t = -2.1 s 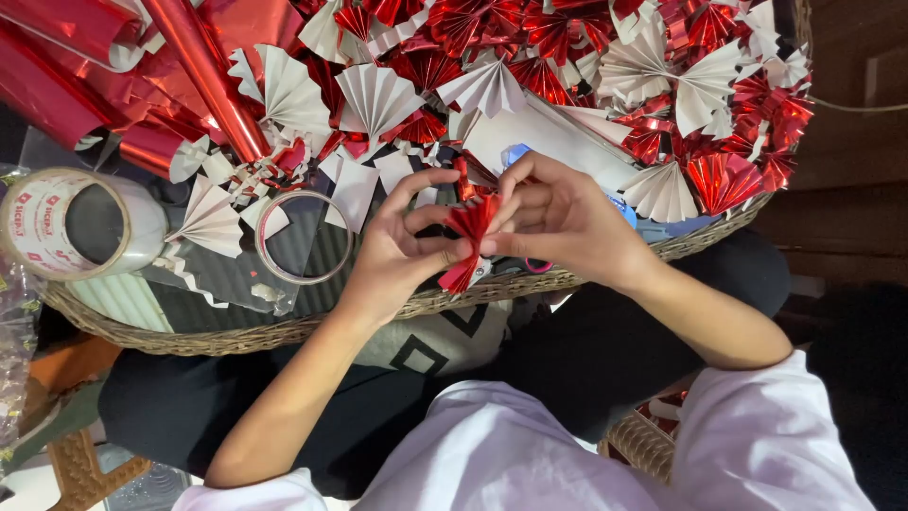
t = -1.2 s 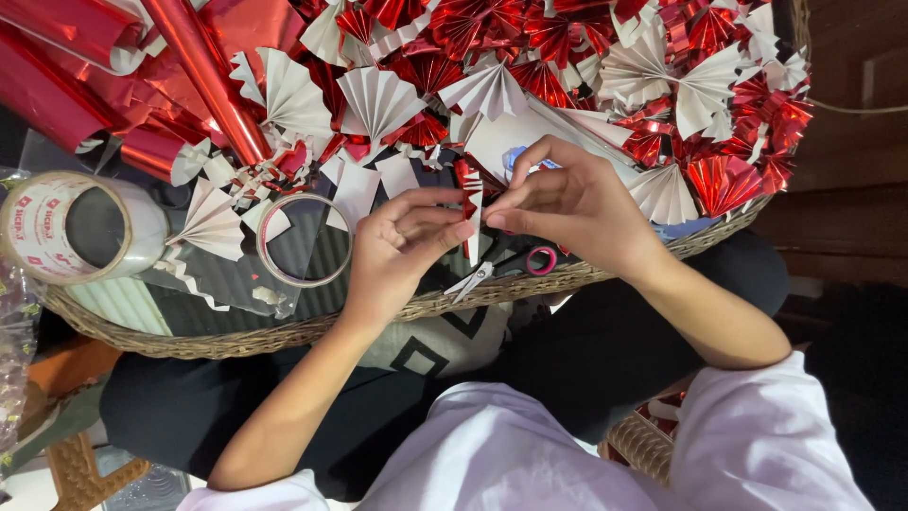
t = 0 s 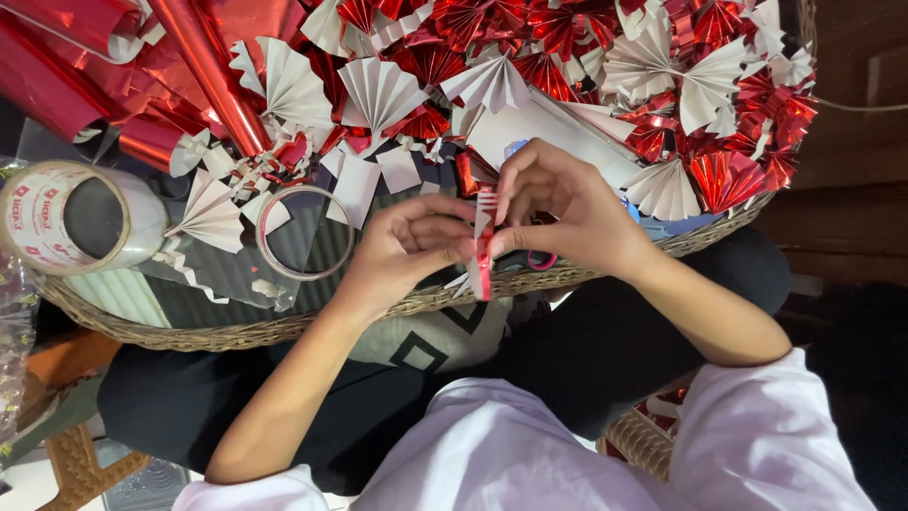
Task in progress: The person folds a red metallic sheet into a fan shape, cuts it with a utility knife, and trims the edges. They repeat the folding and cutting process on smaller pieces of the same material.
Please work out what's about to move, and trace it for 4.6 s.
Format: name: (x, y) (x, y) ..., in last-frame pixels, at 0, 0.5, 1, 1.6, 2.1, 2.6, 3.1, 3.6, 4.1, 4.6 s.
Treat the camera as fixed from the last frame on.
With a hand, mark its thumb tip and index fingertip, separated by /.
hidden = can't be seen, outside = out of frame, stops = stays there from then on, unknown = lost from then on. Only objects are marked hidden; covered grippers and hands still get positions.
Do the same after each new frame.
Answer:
pleated red and white foil bow: (484, 244) (481, 249) (459, 222) (453, 217) (455, 186) (465, 175) (468, 180) (478, 74) (477, 65) (477, 65)
red foil sheet with white back: (211, 71) (211, 71) (211, 71) (211, 71) (211, 71) (211, 71) (211, 71) (211, 71) (211, 71) (212, 33)
left hand: (479, 249)/(476, 213) (469, 255)/(470, 208) (465, 224)/(446, 157) (437, 191)/(438, 166) (421, 185)/(426, 171) (453, 210)/(434, 168) (404, 203)/(392, 163) (106, 134)/(99, 102) (216, 135)/(116, 74) (232, 106)/(191, 75)
right hand: (482, 250)/(498, 192) (478, 255)/(488, 190) (460, 255)/(473, 158) (460, 259)/(460, 191) (466, 221)/(473, 158) (493, 199)/(495, 147) (495, 197)/(491, 160) (498, 90)/(497, 63) (554, 49)/(559, 3) (560, 69)/(558, 49)

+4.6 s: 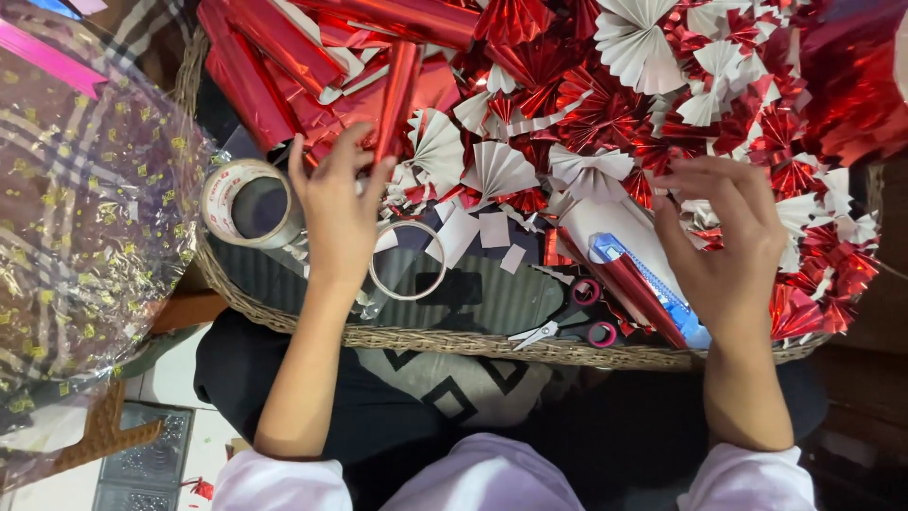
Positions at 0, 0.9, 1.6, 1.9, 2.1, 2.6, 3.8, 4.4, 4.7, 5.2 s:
red foil sheet with white back: (396, 106) (549, 232) (585, 283) (545, 293) (551, 273) (561, 265) (543, 237) (554, 281) stops
left hand: (394, 159)/(375, 132) (519, 254)/(530, 193) (483, 246)/(509, 200) (568, 324)/(530, 214) (509, 270)/(482, 177) (492, 260)/(484, 230) (544, 276)/(544, 226) (537, 264)/(505, 183) (537, 268)/(526, 248) (533, 270)/(516, 245)
right hand: (660, 191)/(663, 178) (566, 257)/(554, 256) (579, 296)/(598, 279) (545, 309)/(579, 274) (574, 296)/(611, 274) (615, 274)/(636, 248) (533, 292)/(546, 246) (573, 281)/(613, 232) (566, 281)/(629, 203) (569, 285)/(614, 218)

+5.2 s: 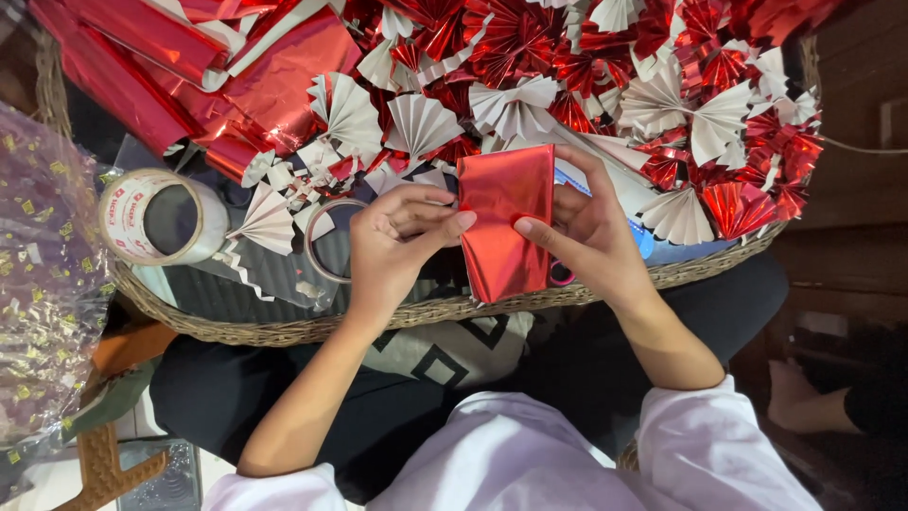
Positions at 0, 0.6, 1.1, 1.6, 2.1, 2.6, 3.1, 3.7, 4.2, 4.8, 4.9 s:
red foil sheet with white back: (506, 223) (467, 240) (442, 253) (419, 254) (414, 251) (416, 255) (413, 250) (410, 229) stops
left hand: (473, 219)/(454, 197) (436, 238)/(426, 211) (410, 256)/(390, 226) (384, 257)/(365, 215) (375, 258)/(372, 220) (369, 282)/(393, 223) (435, 259)/(444, 209) (443, 224)/(434, 179) (460, 234)/(432, 181) (478, 261)/(430, 181) (474, 263)/(425, 186)
right hand: (518, 227)/(550, 147) (479, 242)/(498, 170) (448, 260)/(475, 180) (435, 253)/(439, 245) (451, 250)/(457, 247) (446, 252)/(447, 216) (452, 259)/(461, 193) (473, 255)/(453, 239) (514, 304)/(467, 282) (610, 231)/(616, 200) (597, 232)/(604, 200)

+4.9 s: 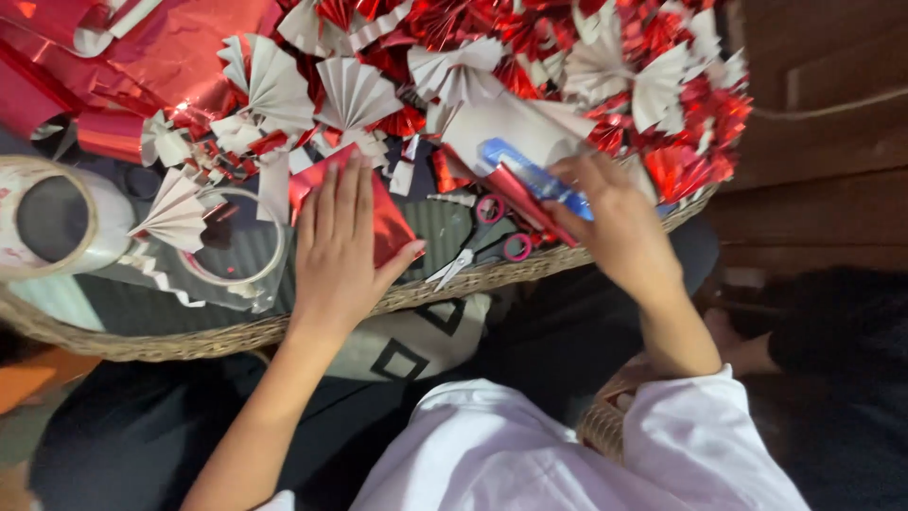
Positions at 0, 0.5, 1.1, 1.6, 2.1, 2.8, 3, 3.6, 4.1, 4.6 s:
blue utility knife: (536, 180) (558, 103) (476, 232) (483, 257) (479, 215) (515, 240) (491, 270) (480, 287) (479, 279) (479, 275)
left hand: (427, 247)/(367, 167) (420, 245)/(365, 170) (420, 234)/(348, 159) (417, 233)/(351, 162) (425, 236)/(349, 160) (439, 246)/(345, 149) (392, 210)/(347, 152) (402, 213)/(347, 152) (425, 226)/(347, 150) (421, 222)/(347, 150)
right hand: (550, 206)/(554, 173) (605, 117)/(570, 118) (510, 273)/(461, 240) (531, 247)/(472, 242) (525, 251)/(478, 210) (531, 259)/(518, 229) (511, 295)/(494, 254) (497, 305)/(481, 274) (498, 303)/(473, 281) (499, 301)/(473, 278)

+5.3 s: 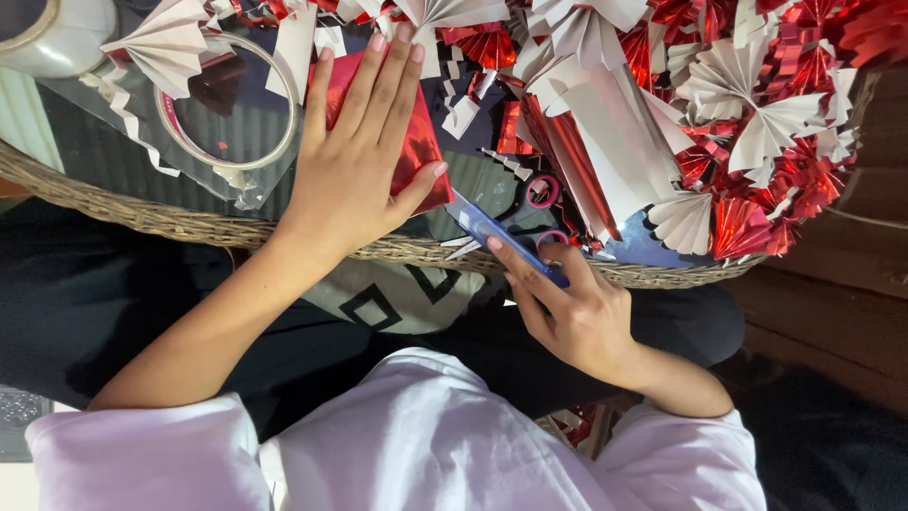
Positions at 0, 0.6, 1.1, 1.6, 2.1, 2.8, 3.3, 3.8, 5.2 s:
red foil sheet with white back: (384, 135) (379, 143) (376, 148) (378, 146) (378, 148) (379, 149) (393, 112) (399, 117) (387, 94)
blue utility knife: (505, 241) (499, 242) (490, 234) (491, 207) (489, 168) (512, 126) (590, 159) (648, 145) (612, 116)
left hand: (452, 158)/(419, 53) (446, 177)/(431, 70) (439, 190)/(437, 83) (442, 189)/(435, 79) (438, 187)/(430, 73) (443, 190)/(428, 70) (455, 142)/(425, 12) (434, 54)/outside (369, 29)/outside
right hand: (515, 272)/(500, 242) (508, 268)/(491, 238) (501, 262)/(482, 231) (503, 235)/(486, 207) (502, 200)/(484, 165) (514, 159)/(510, 117) (593, 196)/(562, 169) (640, 192)/(625, 145) (581, 450)/(585, 387)

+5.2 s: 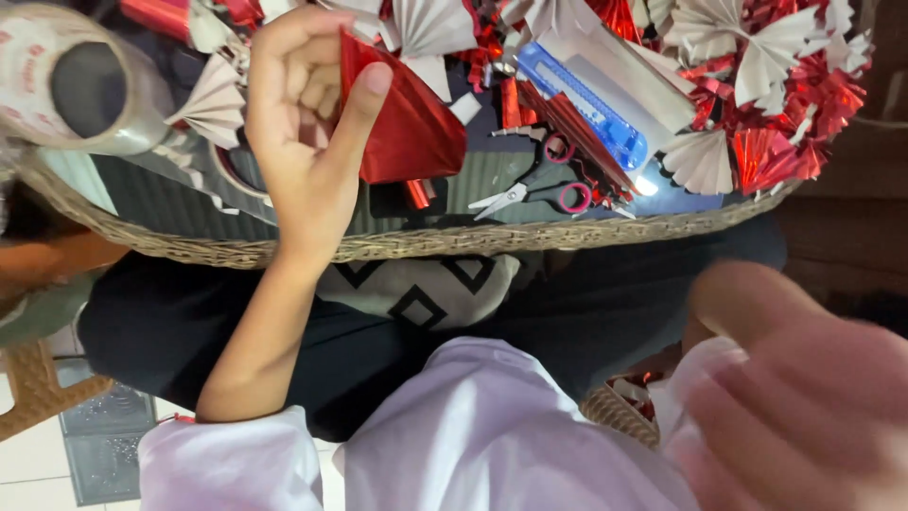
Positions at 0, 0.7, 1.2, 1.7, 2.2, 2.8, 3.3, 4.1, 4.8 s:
red foil sheet with white back: (400, 116) (336, 99) (423, 116) (433, 108) (449, 113) (443, 115) (445, 118) (443, 117) (453, 122)
left hand: (377, 69)/(337, 26) (430, 201)/(398, 202) (463, 169)/(461, 183) (451, 187)/(450, 173) (421, 180)/(424, 176) (408, 168)/(409, 152) (409, 177)/(401, 169) (406, 189)/(409, 189) (422, 202)/(416, 201)
right hand: (625, 390)/(621, 336) (479, 71)/(473, 22) (477, 186)/(458, 167) (455, 198)/(454, 176) (466, 174)/(457, 169) (478, 172)/(465, 162) (482, 171)/(468, 168) (489, 161)/(444, 180) (492, 191)/(479, 187)

